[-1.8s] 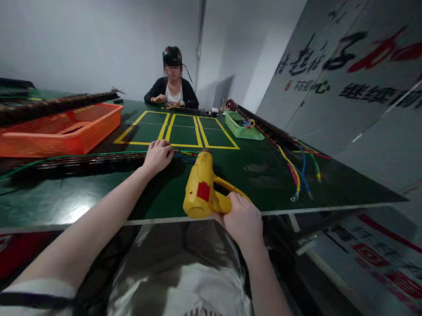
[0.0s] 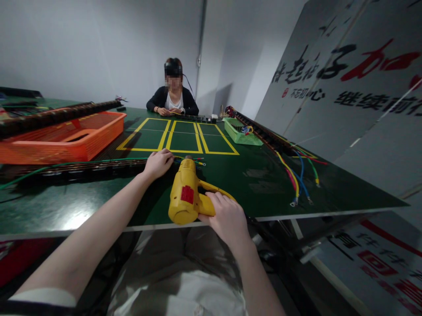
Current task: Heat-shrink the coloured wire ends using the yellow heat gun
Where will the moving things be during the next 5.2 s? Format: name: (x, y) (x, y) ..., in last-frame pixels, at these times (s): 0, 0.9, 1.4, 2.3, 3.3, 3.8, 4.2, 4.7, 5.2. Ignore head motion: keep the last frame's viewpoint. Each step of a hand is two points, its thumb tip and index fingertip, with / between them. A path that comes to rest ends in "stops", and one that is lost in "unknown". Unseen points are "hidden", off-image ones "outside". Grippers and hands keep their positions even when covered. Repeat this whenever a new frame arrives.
yellow heat gun: (187, 193) (198, 192) (171, 189) (195, 196) (175, 192) (188, 193) (203, 193) (192, 192) (176, 193)
right hand: (199, 213)/(206, 196) (209, 212)/(216, 196) (184, 211)/(193, 193) (208, 214)/(214, 195) (188, 210)/(196, 194) (201, 211)/(207, 193) (224, 208)/(221, 194) (206, 209)/(211, 193) (191, 211)/(196, 188)

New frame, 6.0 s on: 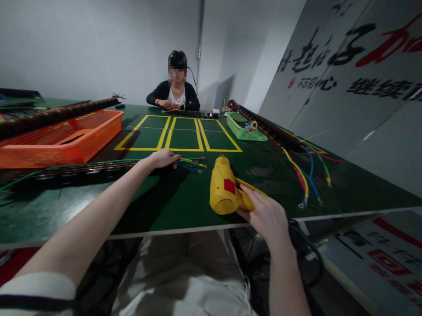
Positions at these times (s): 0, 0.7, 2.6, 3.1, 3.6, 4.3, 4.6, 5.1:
yellow heat gun: (226, 187) (223, 187) (175, 197) (205, 189) (200, 191) (181, 194) (198, 190) (201, 189)
left hand: (180, 156)/(173, 167) (175, 154)/(180, 150) (170, 151)/(167, 157) stops
right hand: (238, 204)/(242, 186) (239, 203)/(240, 186) (191, 215)/(195, 193) (221, 205)/(223, 188) (217, 207)/(219, 192) (196, 211)/(202, 194) (213, 207)/(218, 193) (217, 205)/(221, 194)

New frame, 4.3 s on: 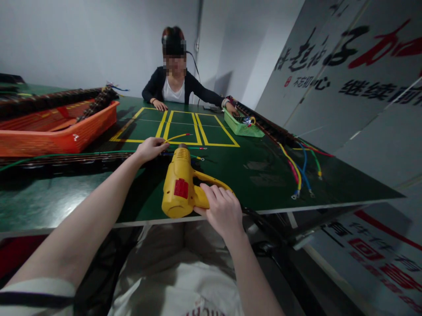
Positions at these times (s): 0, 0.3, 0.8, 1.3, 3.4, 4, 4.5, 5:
yellow heat gun: (181, 185) (197, 182) (201, 181) (175, 185) (176, 186) (195, 183) (176, 185) (180, 186)
right hand: (196, 201)/(202, 185) (212, 197)/(217, 184) (216, 196)/(220, 185) (189, 202)/(198, 188) (193, 202)/(200, 189) (212, 198)/(217, 187) (191, 202)/(201, 189) (196, 202)/(204, 189)

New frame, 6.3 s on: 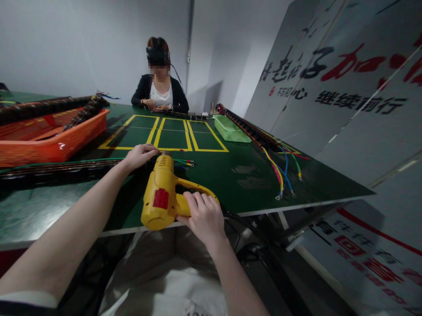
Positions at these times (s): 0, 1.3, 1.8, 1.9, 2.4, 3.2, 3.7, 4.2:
yellow heat gun: (162, 194) (161, 191) (168, 192) (173, 190) (188, 186) (169, 189) (182, 189) (201, 182)
left hand: (159, 151)/(160, 155) (159, 151)/(160, 154) (162, 154)/(162, 156) (162, 157)/(162, 156) (162, 155)/(163, 155) (162, 156)/(163, 156) (163, 156)/(162, 156) (150, 160)/(144, 150)
right hand: (180, 209)/(186, 194) (179, 207)/(185, 192) (183, 207)/(191, 192) (186, 206)/(194, 191) (204, 201)/(208, 188) (186, 204)/(191, 191) (200, 203)/(203, 189) (210, 197)/(216, 184)

